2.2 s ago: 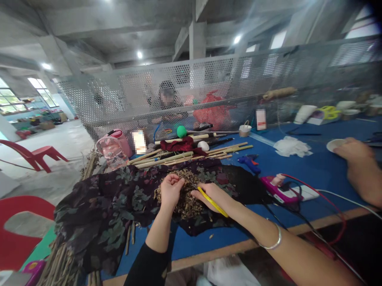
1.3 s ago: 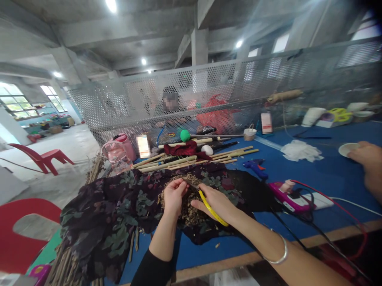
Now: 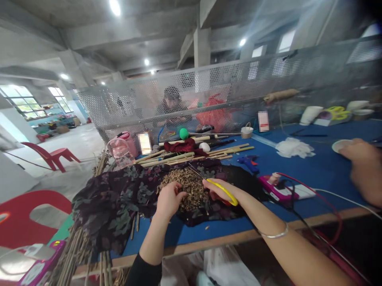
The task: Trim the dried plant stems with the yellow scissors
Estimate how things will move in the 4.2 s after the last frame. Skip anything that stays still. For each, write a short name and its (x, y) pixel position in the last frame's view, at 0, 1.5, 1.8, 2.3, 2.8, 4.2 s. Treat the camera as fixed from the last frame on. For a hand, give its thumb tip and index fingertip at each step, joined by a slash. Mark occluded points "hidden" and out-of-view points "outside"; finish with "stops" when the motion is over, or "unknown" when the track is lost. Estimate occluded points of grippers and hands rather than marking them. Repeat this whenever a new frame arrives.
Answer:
left hand: (185, 193)/(182, 187) (164, 195)/(164, 184) (167, 186)/(170, 182) (174, 204)/(167, 194) (171, 187)/(173, 182) (203, 189)/(202, 196)

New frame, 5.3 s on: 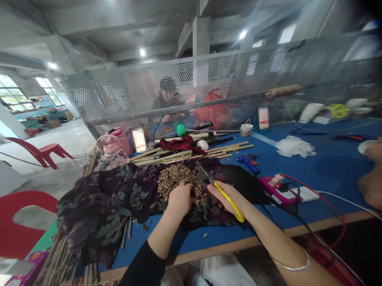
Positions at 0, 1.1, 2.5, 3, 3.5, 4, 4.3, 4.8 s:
yellow and red handled scissors: (221, 191) (208, 199) (210, 195) (226, 183) (224, 184) (223, 185) (211, 194) (195, 195)
left hand: (194, 200)/(193, 188) (186, 179)/(183, 179) (179, 176)/(175, 172) (199, 174)/(193, 171) (194, 171)/(192, 171) (187, 162)/(187, 164) (175, 173)/(176, 172) (174, 175)/(172, 173)
right hand: (207, 186)/(211, 193) (195, 201)/(199, 185) (196, 194)/(199, 182) (216, 174)/(209, 184) (212, 176)/(210, 186) (211, 180)/(209, 186) (196, 190)/(198, 185) (184, 195)/(189, 183)

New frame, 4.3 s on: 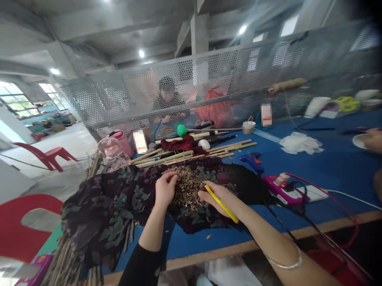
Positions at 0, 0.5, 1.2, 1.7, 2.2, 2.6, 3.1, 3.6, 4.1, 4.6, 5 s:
yellow and red handled scissors: (213, 195) (197, 197) (198, 199) (198, 199) (199, 199) (197, 200) (217, 196) (220, 195) (223, 193) (230, 193) (228, 193)
left hand: (176, 175)/(177, 174) (175, 177)/(173, 175) (182, 182)/(181, 181) (181, 181)/(179, 179) (181, 181)/(174, 180) (183, 182)/(176, 180) (183, 177)/(178, 171) (199, 177)/(198, 173) (194, 170)/(196, 169) (199, 176)/(200, 173) (200, 189)/(201, 185)
right hand: (198, 192)/(200, 187) (185, 197)/(190, 184) (185, 196)/(191, 190) (187, 200)/(192, 187) (187, 199)/(192, 188) (185, 200)/(191, 188) (205, 189)/(203, 192) unknown

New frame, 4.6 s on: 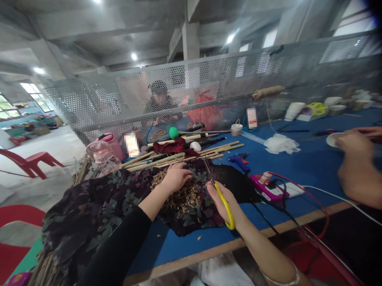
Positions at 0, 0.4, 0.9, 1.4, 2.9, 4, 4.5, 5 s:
yellow and red handled scissors: (219, 193) (218, 193) (216, 194) (192, 200) (189, 201) (202, 200) stops
left hand: (190, 177)/(191, 174) (192, 190)/(193, 187) (192, 185)/(192, 185) (170, 182)/(171, 184) (176, 185)/(177, 189) (163, 180)/(165, 177) (168, 183)/(169, 177) (168, 181)/(168, 175)
right hand: (208, 186)/(206, 190) (207, 187)/(206, 190) (205, 188)/(204, 191) (181, 198)/(187, 185) (179, 201)/(183, 193) (192, 197)/(195, 187) stops

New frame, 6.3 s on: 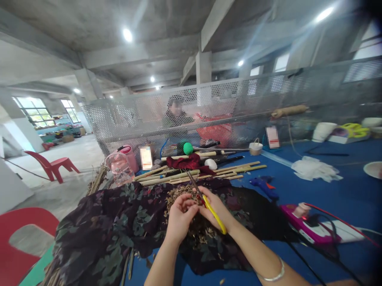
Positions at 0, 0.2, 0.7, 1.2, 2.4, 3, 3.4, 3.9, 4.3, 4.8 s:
yellow and red handled scissors: (207, 203) (207, 214) (213, 198) (204, 214) (205, 215) (205, 217) (211, 216) (217, 213) (215, 213) (207, 216)
small dried plant stem: (191, 204) (193, 204) (197, 205) (182, 200) (181, 199) (180, 201) hidden hidden hidden hidden
left hand: (198, 206)/(192, 197) (199, 207)/(195, 204) (199, 208)/(197, 204) (184, 199)/(181, 196) (184, 201)/(176, 198) (183, 202)/(174, 203) (171, 201)/(165, 202) (189, 210)/(188, 210) (184, 204)/(185, 204) (184, 201)/(188, 202)
right hand: (196, 208)/(194, 192) (195, 214)/(191, 196) (198, 202)/(200, 188) (195, 226)/(194, 200) (194, 223)/(195, 203) (196, 218)/(199, 212) (200, 222)/(199, 209) (203, 218)/(202, 204) (203, 216)/(202, 203) (197, 229)/(196, 204)

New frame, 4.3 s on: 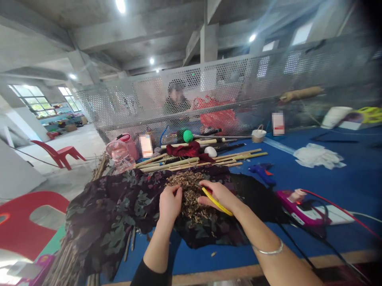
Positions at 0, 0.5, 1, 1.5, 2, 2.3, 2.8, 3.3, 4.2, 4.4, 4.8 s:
yellow and red handled scissors: (211, 197) (203, 199) (201, 200) (201, 200) (200, 200) (198, 200) (201, 195) stops
left hand: (181, 188)/(182, 188) (181, 186)/(185, 187) (183, 188)/(187, 191) (185, 188)/(188, 191) (185, 189)/(190, 192) (182, 189)/(182, 187) (183, 195)/(180, 183) (183, 195)/(181, 183) (180, 188)/(178, 185) stops
right hand: (199, 200)/(199, 188) (193, 210)/(193, 189) (191, 207)/(191, 187) (189, 208)/(190, 187) (188, 207)/(189, 187) (189, 206)/(190, 188) (190, 206)/(193, 185) (191, 204)/(193, 182) (191, 199)/(195, 179) stops

